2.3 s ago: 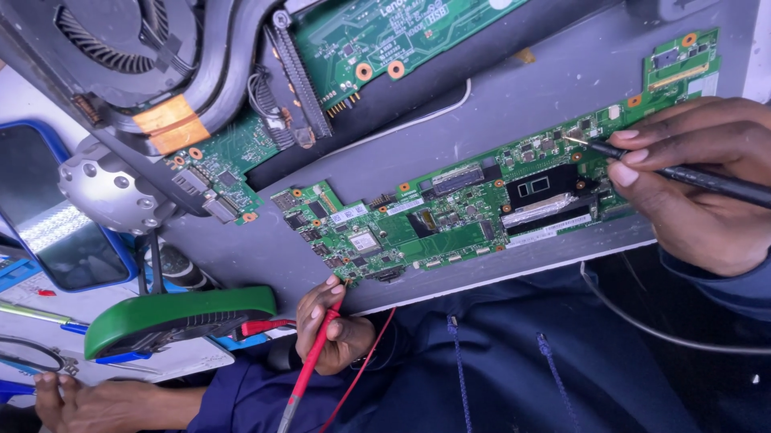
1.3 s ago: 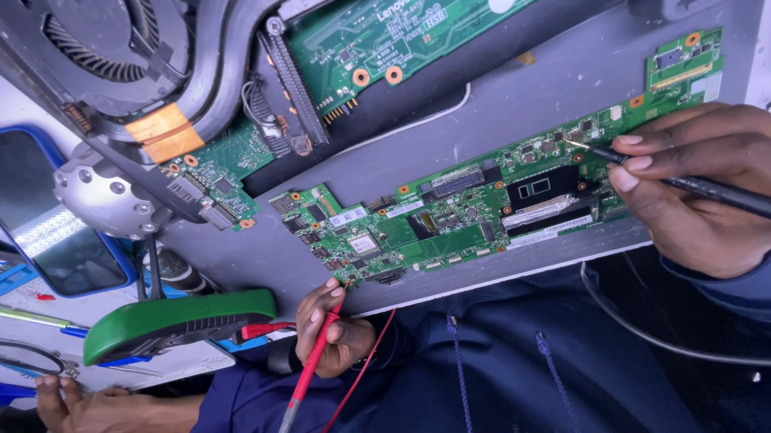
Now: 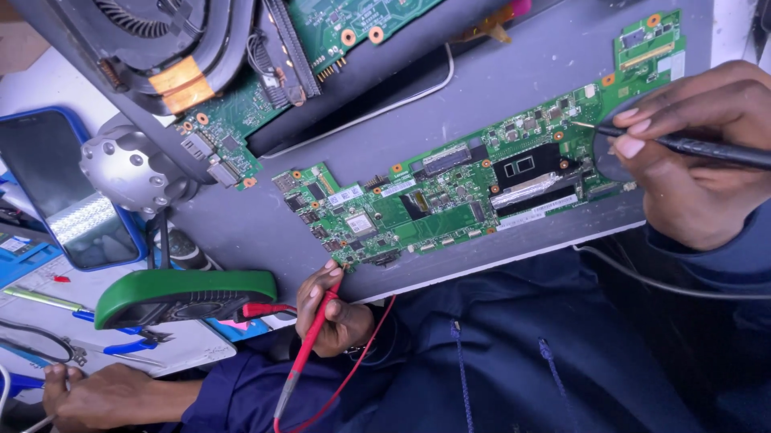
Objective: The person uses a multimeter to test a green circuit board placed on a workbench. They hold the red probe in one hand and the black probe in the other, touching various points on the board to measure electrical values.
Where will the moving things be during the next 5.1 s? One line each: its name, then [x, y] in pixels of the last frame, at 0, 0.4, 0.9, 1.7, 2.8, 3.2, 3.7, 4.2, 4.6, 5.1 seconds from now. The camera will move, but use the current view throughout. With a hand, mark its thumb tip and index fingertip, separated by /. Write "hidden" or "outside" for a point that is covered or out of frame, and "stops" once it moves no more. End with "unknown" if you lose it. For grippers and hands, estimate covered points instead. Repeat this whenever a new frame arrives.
black multimeter probe: [687, 144] [685, 139] [681, 146] [695, 151] stops
right hand: [622, 125]/[648, 125] [618, 131]/[647, 115] [610, 127]/[642, 127] [603, 132]/[632, 129] [599, 127]/[622, 127] [600, 124]/[623, 130] [602, 124]/[624, 130] [603, 128]/[627, 133] [606, 122]/[629, 133] [610, 127]/[636, 133]

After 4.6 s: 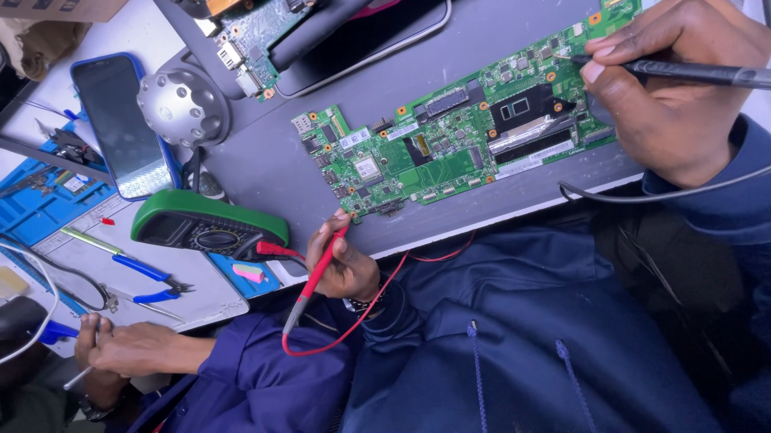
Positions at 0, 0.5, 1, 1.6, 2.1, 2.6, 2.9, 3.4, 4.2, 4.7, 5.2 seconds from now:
right hand: [592, 47]/[615, 57] [595, 51]/[622, 58] [590, 48]/[616, 59] [591, 49]/[620, 58] [594, 48]/[621, 55] [595, 48]/[620, 61] [594, 52]/[622, 59] [595, 57]/[620, 58] [594, 51]/[620, 62] [594, 50]/[621, 61] [610, 45]/[638, 48]

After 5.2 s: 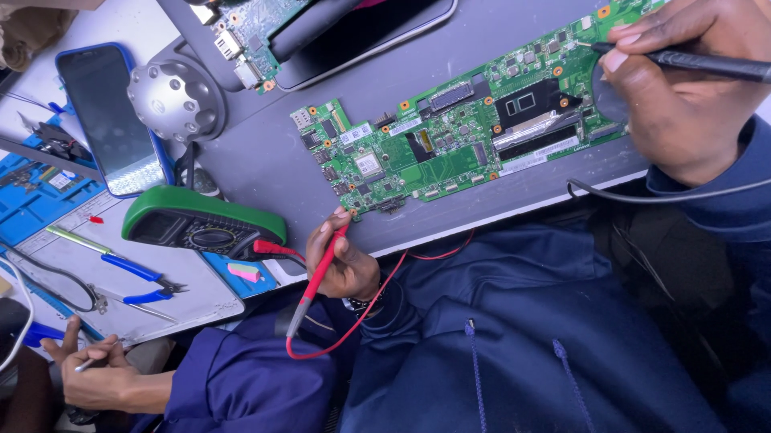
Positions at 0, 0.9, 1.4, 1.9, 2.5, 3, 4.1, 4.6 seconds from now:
black multimeter probe: [687, 61] [686, 52] [682, 78] [679, 82] [675, 92] stops
right hand: [613, 41]/[641, 43] [614, 37]/[641, 37] [609, 43]/[628, 47] [605, 52]/[639, 53] [604, 53]/[630, 60] [605, 55]/[629, 61] [607, 55]/[636, 57] [607, 55]/[634, 57]

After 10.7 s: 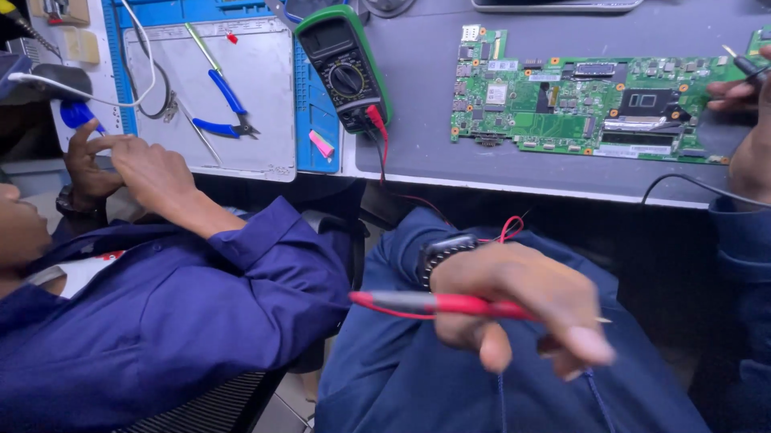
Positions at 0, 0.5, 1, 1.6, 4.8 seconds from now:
red multimeter probe: [470, 306] [474, 331] [489, 375] [472, 193] [421, 116]
black multimeter probe: [749, 70] [745, 69] [740, 68] outside [715, 158]
left hand: [482, 353]/[600, 355] [522, 350]/[618, 390] [604, 388]/[690, 399] [506, 172]/[527, 144] [453, 107]/[454, 107]

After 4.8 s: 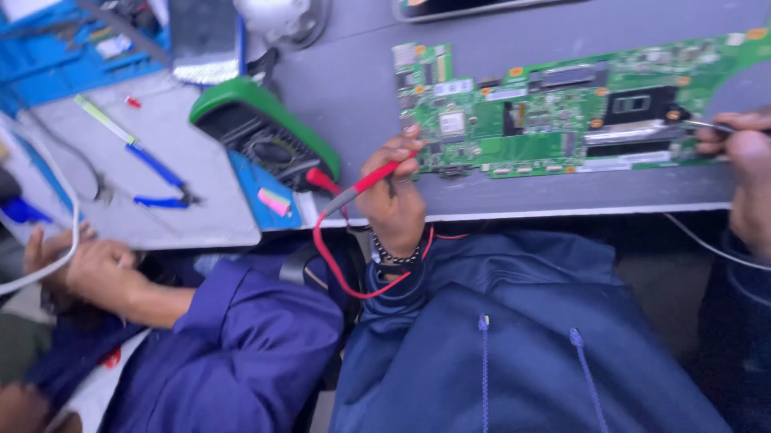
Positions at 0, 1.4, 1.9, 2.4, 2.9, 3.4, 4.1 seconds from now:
black multimeter probe: [730, 130] outside outside outside outside outside outside
right hand: [726, 123]/[723, 121] [702, 132]/[715, 125] [744, 142]/[742, 120] [734, 126]/[733, 116] [723, 126]/[721, 122] [690, 147]/[700, 132] [712, 136]/[708, 135]

